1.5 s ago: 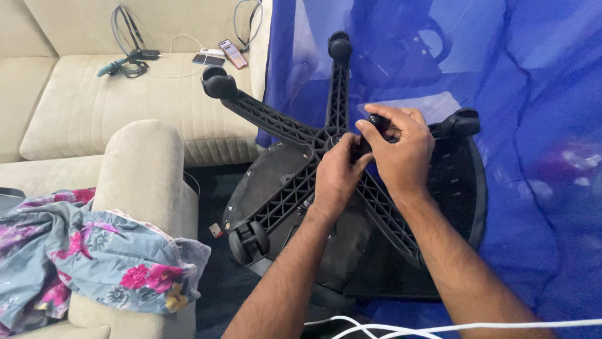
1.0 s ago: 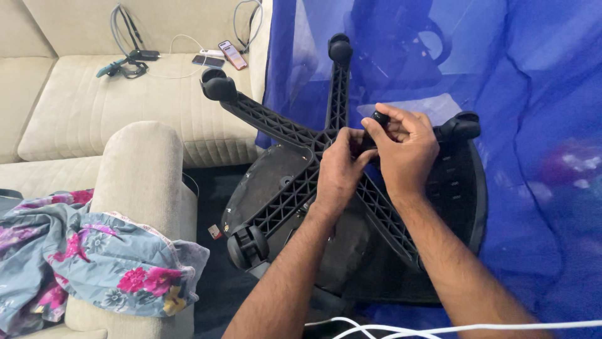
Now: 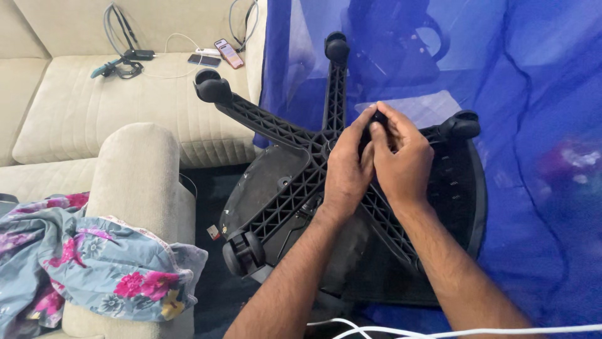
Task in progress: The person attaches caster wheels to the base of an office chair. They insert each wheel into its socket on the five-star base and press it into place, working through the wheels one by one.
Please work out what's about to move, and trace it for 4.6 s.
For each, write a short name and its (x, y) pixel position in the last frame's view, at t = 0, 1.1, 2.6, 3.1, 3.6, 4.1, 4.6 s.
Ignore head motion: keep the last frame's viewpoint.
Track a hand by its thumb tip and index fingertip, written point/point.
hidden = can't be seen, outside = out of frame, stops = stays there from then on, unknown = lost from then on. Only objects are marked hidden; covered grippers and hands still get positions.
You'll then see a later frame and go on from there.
black-handled screwdriver: (371, 128) (373, 131) (401, 152) (339, 157) (304, 149) (305, 137) (309, 140)
black five-star chair base with casters: (325, 148) (325, 148) (327, 141) (329, 150) (319, 169) stops
left hand: (376, 142)/(369, 106) (378, 146)/(379, 115) (314, 184)/(352, 199) (258, 198)/(301, 198) (300, 192)/(308, 190) (302, 153)/(296, 148) (317, 155)/(300, 130)
right hand: (374, 124)/(381, 102) (374, 134)/(378, 105) (417, 143)/(439, 115) (346, 156)/(363, 130) (301, 150)/(309, 118) (312, 135)/(310, 106) (315, 136)/(316, 110)

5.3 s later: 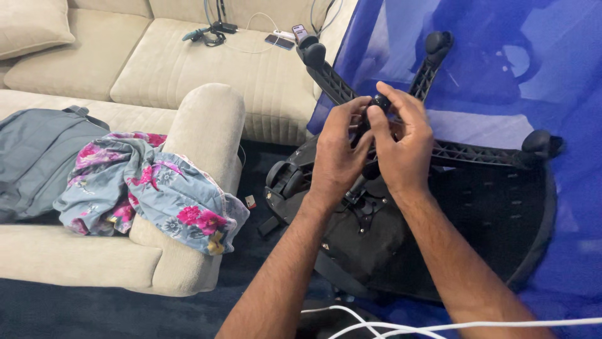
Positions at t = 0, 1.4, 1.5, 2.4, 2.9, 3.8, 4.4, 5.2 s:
right hand: (375, 110)/(381, 88) (375, 113)/(378, 94) (374, 116)/(376, 95) (373, 109)/(378, 86) (375, 113)/(379, 90) (365, 112)/(383, 98) stops

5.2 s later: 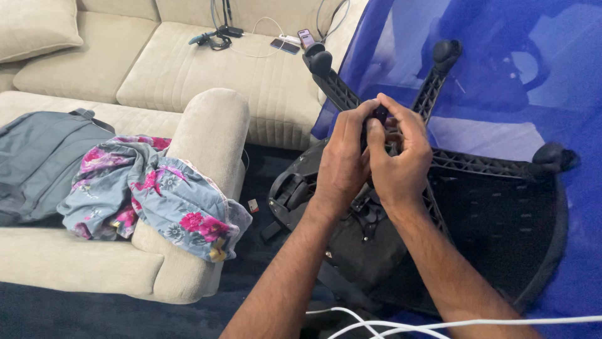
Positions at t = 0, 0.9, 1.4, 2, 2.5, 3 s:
black-handled screwdriver: (371, 124) (371, 125) (372, 122) (411, 122) (449, 134) (454, 136)
black five-star chair base with casters: (386, 146) (386, 146) (386, 146) (397, 149) (407, 144) (404, 140)
left hand: (380, 134)/(372, 101) (377, 135)/(370, 100) (378, 134)/(371, 97) (379, 164)/(369, 143) (356, 177)/(359, 169) (360, 175)/(366, 160)
right hand: (372, 120)/(380, 97) (377, 120)/(383, 103) (374, 124)/(381, 96) (416, 118)/(447, 92) (453, 129)/(486, 110) (459, 131)/(493, 115)

